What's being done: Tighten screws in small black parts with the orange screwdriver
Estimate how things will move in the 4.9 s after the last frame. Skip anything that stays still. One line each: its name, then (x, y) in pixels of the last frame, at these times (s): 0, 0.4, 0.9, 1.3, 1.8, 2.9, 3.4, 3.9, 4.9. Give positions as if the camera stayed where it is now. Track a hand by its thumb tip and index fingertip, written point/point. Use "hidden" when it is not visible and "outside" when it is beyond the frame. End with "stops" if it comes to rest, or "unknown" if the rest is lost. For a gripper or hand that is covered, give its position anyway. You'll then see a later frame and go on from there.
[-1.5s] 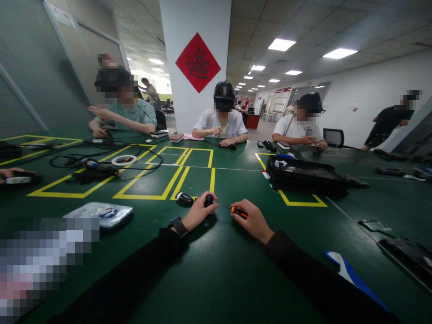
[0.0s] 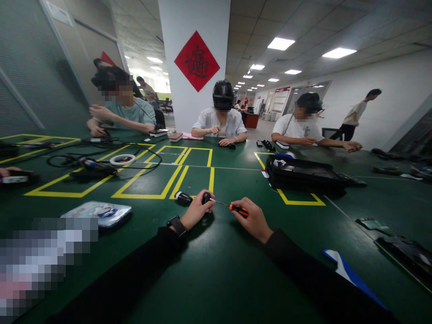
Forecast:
small black plastic part: (206, 198) (207, 198) (207, 199) (208, 200) (208, 200) (213, 206) (213, 206) (219, 215) (227, 234)
left hand: (215, 201)/(215, 197) (215, 202)/(215, 198) (216, 202)/(215, 198) (218, 204)/(216, 199) (218, 203)/(216, 201) (217, 210)/(219, 205) (219, 207)/(219, 204) (224, 212)/(225, 201) (229, 237)/(234, 218)
right hand: (236, 212)/(233, 205) (234, 213)/(233, 209) (233, 213)/(234, 214) (236, 214)/(234, 208) (235, 214)/(235, 211) (235, 214)/(235, 210) (236, 213)/(235, 207) (221, 233)/(222, 209) (229, 244)/(224, 228)

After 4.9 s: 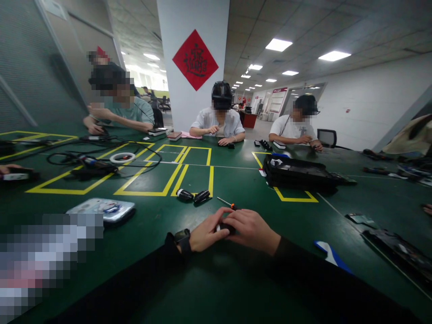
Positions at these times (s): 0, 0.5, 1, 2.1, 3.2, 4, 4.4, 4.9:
small black plastic part: (228, 227) (323, 204) (329, 205) (328, 204) (328, 204) (328, 204) (328, 204) (324, 201)
left hand: (229, 229)/(234, 212) (213, 209)/(213, 208) (209, 207)/(211, 208) (235, 215)/(233, 215) (225, 208)/(226, 214) stops
right hand: (230, 235)/(225, 221) (315, 204)/(323, 203) (323, 206)/(329, 201) (239, 221)/(236, 219) (337, 207)/(338, 206) (337, 206)/(337, 204) (341, 205)/(339, 201) (333, 204)/(332, 203)

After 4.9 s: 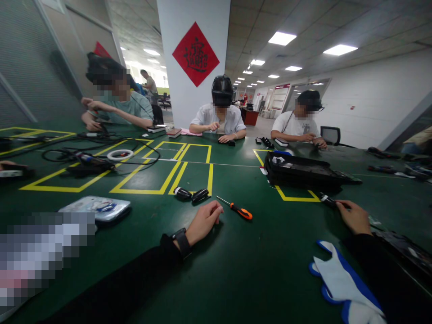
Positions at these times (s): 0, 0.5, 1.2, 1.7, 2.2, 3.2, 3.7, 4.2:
orange and black screwdriver: (235, 208) (235, 208) (235, 208) (235, 208) (235, 208) (233, 200) (243, 202) (232, 205)
small black plastic part: (200, 196) (200, 196) (200, 196) (203, 194) (203, 197) (217, 202) (223, 206) (216, 201)
left hand: (223, 207)/(224, 214) (223, 208)/(224, 215) (223, 207)/(223, 215) (212, 199)/(209, 192) (206, 202)/(206, 192) (220, 209)/(222, 199) (224, 211)/(225, 197) (217, 197)/(222, 200)
right hand: (338, 204)/(337, 203) (334, 203)/(334, 200) (330, 200)/(333, 199) (327, 202)/(332, 197) (329, 204)/(333, 198) (233, 205)/(235, 206) (231, 208)/(234, 210) (231, 208)/(233, 215)

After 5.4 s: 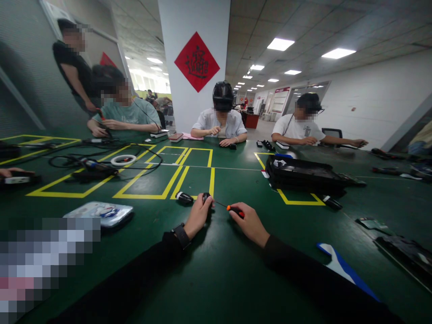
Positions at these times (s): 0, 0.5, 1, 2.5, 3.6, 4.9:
right hand: (233, 213)/(230, 209) (235, 211)/(232, 207) (236, 213)/(234, 208) (238, 208)/(233, 209) stops

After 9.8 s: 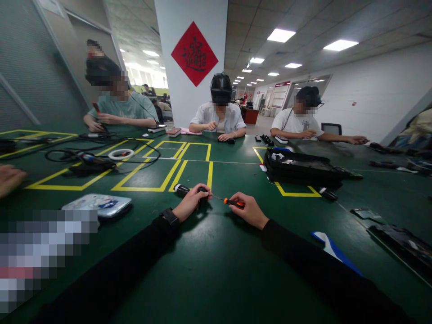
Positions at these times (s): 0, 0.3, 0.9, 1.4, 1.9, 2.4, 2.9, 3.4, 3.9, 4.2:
small black plastic part: (203, 193) (203, 194) (204, 193) (205, 193) (205, 194) (205, 194) (207, 190) stops
left hand: (208, 193)/(209, 190) (208, 193)/(209, 191) (210, 194)/(211, 192) (211, 193)/(212, 191) (212, 196)/(213, 193) (211, 199)/(213, 194) (214, 191)/(215, 191) stops
right hand: (232, 207)/(231, 203) (233, 205)/(233, 201) (234, 204)/(234, 201) (235, 203)/(234, 201) (237, 204)/(237, 202) (237, 204)/(238, 203) (235, 203)/(233, 199) (234, 194)/(232, 199) (236, 195)/(231, 196) (234, 201)/(231, 197)

